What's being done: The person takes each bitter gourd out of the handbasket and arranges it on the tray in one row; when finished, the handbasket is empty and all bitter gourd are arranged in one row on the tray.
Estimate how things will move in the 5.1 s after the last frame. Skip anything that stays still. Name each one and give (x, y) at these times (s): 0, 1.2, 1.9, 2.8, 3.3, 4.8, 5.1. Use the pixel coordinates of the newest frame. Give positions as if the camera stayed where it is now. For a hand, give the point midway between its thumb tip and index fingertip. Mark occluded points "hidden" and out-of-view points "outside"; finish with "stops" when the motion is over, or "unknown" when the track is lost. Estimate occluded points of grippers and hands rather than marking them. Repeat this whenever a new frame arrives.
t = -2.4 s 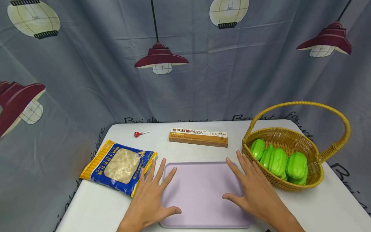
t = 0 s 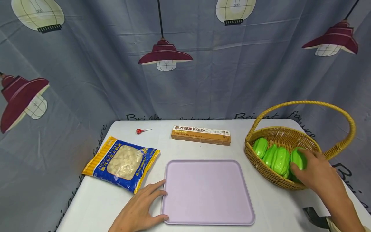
green bitter gourd: (298, 160) (246, 161) (214, 168) (190, 175) (180, 178) (175, 177) (176, 177)
right hand: (302, 156) (247, 161) (214, 169) (190, 175) (179, 178) (174, 176) (179, 174)

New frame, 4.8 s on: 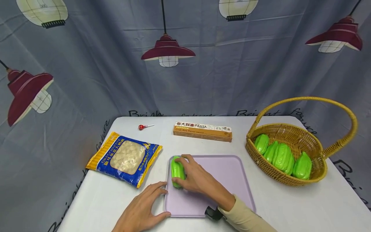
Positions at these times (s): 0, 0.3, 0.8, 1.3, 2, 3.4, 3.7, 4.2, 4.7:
right hand: (177, 171) (181, 169) (197, 161) (210, 158) (235, 152) (287, 150) stops

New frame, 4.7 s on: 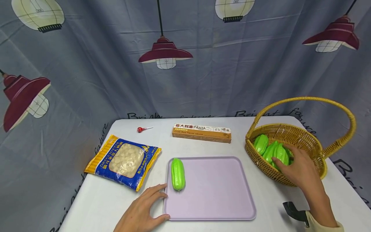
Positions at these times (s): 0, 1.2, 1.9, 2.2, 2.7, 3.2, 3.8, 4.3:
green bitter gourd: (281, 157) (276, 150) (258, 151) (251, 153) (240, 155) (230, 158) (218, 162) (211, 165)
right hand: (285, 153) (280, 145) (261, 148) (254, 150) (242, 153) (232, 156) (218, 159) (210, 162)

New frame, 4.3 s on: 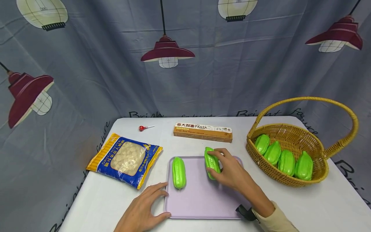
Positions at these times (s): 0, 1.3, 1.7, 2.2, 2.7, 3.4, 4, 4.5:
green bitter gourd: (212, 164) (196, 170) (194, 171) stops
right hand: (211, 161) (194, 168) (192, 170) (192, 170) (192, 171) (204, 165) (222, 156) (237, 152)

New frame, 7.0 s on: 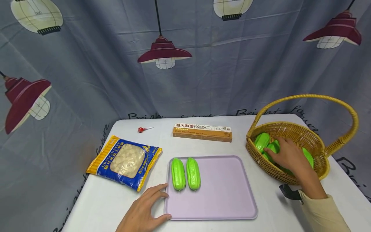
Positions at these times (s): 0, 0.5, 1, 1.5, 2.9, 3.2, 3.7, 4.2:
green bitter gourd: (271, 151) (271, 150) (270, 150) (271, 150) (268, 146) (259, 150) (250, 154) (237, 158)
right hand: (276, 145) (271, 145) (273, 146) (275, 146) (272, 143) (263, 147) (253, 151) (240, 154)

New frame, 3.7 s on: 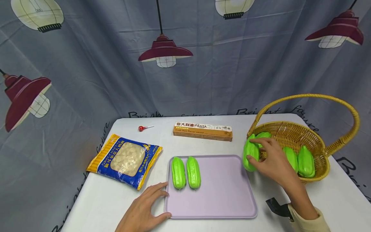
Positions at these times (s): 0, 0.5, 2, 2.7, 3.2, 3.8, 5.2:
green bitter gourd: (251, 153) (238, 157) (210, 170) (204, 171) stops
right hand: (253, 150) (240, 153) (210, 169) (205, 169) (204, 169) (210, 164) (252, 141)

